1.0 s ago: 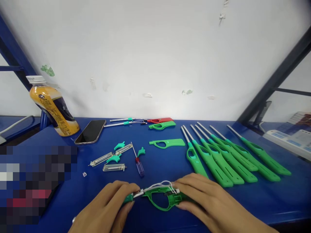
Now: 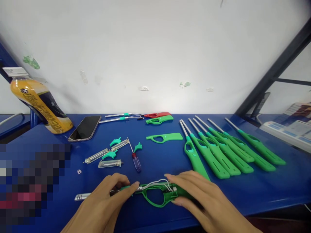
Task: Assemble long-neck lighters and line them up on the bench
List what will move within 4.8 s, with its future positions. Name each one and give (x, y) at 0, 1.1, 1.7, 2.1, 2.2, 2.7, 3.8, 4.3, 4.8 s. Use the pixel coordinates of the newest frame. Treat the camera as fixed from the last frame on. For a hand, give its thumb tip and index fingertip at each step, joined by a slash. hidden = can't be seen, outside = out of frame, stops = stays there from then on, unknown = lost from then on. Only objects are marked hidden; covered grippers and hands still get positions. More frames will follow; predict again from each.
left hand: (128, 196)/(137, 187) (123, 197)/(142, 182) (122, 201)/(140, 181) (117, 202)/(141, 182) (119, 201)/(142, 182) (119, 198)/(141, 179) (106, 154)/(108, 153) (103, 153)/(108, 149) unknown
right hand: (177, 200)/(166, 177) (174, 194)/(174, 189) (174, 191)/(172, 187) (174, 191)/(173, 186) (175, 191)/(173, 186) (176, 187)/(174, 186) (176, 191)/(173, 193) stops

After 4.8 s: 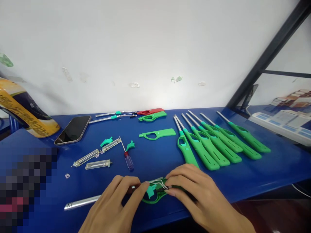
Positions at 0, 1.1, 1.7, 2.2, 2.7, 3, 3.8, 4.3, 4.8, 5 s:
metal lighter neck with teal collar and wires: hidden (93, 205) (95, 203) (95, 203) (96, 203) (96, 203) (99, 199) stops
right hand: (169, 188)/(164, 189) (170, 190)/(165, 191) (170, 194)/(167, 194) (169, 192)/(169, 194) (167, 188)/(169, 193) (167, 191)/(168, 194) (168, 193)/(166, 195) stops

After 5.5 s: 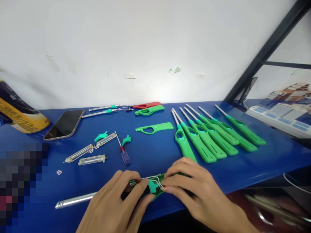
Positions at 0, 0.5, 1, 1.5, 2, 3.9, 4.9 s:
metal lighter neck with teal collar and wires: (92, 195) (93, 195) (93, 194) (93, 194) (95, 194) (113, 189) (115, 192)
left hand: (144, 191)/(148, 183) (144, 195)/(148, 187) (142, 195)/(147, 187) (145, 195)/(148, 181) (144, 199)/(147, 182) (114, 195)/(124, 185) (122, 189)/(139, 184)
right hand: (165, 186)/(162, 190) (165, 188)/(162, 190) (165, 189)/(162, 189) (164, 188)/(160, 186) (162, 185)/(161, 189) (166, 183)/(157, 180) (161, 189)/(152, 181)

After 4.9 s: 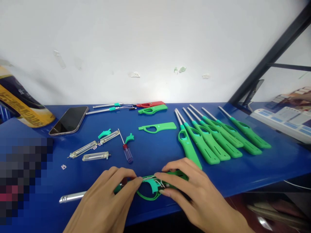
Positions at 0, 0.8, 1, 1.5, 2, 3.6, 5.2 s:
open green lighter shell half: (164, 184) (162, 186) (158, 190) stops
clear fuel tank: (96, 156) (96, 156) (96, 156) (96, 156) (96, 156) (95, 159) (154, 193)
left hand: (125, 186)/(142, 182) (128, 184)/(140, 180) (119, 177)/(129, 166) (83, 159)/(91, 148) (62, 159)/(73, 156) (61, 165)/(70, 153) unknown
right hand: (164, 188)/(155, 179) (168, 187)/(159, 181) (174, 178)/(163, 169) (165, 132)/(157, 128) (167, 131)/(156, 128) (119, 149)/(90, 150) (157, 195)/(147, 198)

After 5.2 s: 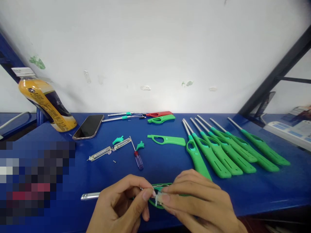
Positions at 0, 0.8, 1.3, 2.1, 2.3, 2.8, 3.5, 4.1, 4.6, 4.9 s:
open green lighter shell half: (168, 188) (168, 188) (168, 188) (181, 189) stops
metal lighter neck with teal collar and wires: (96, 195) (96, 195) (96, 195) (126, 190) (126, 190) (126, 192) (125, 194) (127, 190) stops
clear fuel tank: (166, 198) (168, 201) (168, 199) (187, 182) (185, 187) (182, 190) (181, 188) (180, 185) stops
small white valve lever: hidden (159, 205) (158, 204) (179, 186) (178, 191) (176, 196) (174, 193) (173, 191) (171, 189) (173, 190)
right hand: (170, 200)/(161, 200) (174, 200)/(164, 207) (175, 196)/(161, 203) (179, 182)/(176, 182) (178, 183)/(175, 188) (178, 182)/(171, 185) (178, 178)/(172, 179) (178, 176)/(171, 177) stops

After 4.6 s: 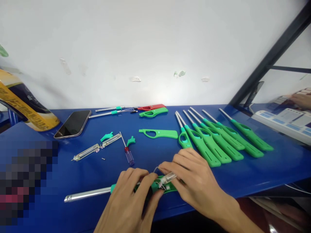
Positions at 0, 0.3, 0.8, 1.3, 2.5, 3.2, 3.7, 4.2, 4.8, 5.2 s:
clear fuel tank: (169, 178) (171, 179) (176, 168) (173, 170) (172, 171) (171, 172) (171, 174) stops
small white valve lever: (162, 183) (164, 184) (167, 172) (165, 172) (163, 174) stops
left hand: (154, 186)/(159, 179) (149, 175)/(158, 170) (149, 176)/(160, 171) (154, 176)/(162, 176) (152, 178)/(161, 178) (149, 178)/(160, 176) (152, 177)/(161, 181) stops
right hand: (169, 169)/(161, 171) (167, 169)/(161, 172) (176, 168)/(172, 174) (171, 169)/(168, 174) (170, 172)/(169, 177) (169, 172)/(167, 177) (168, 175)/(166, 179) (170, 174)/(167, 178) (168, 176)/(165, 179) (171, 174)/(167, 178)

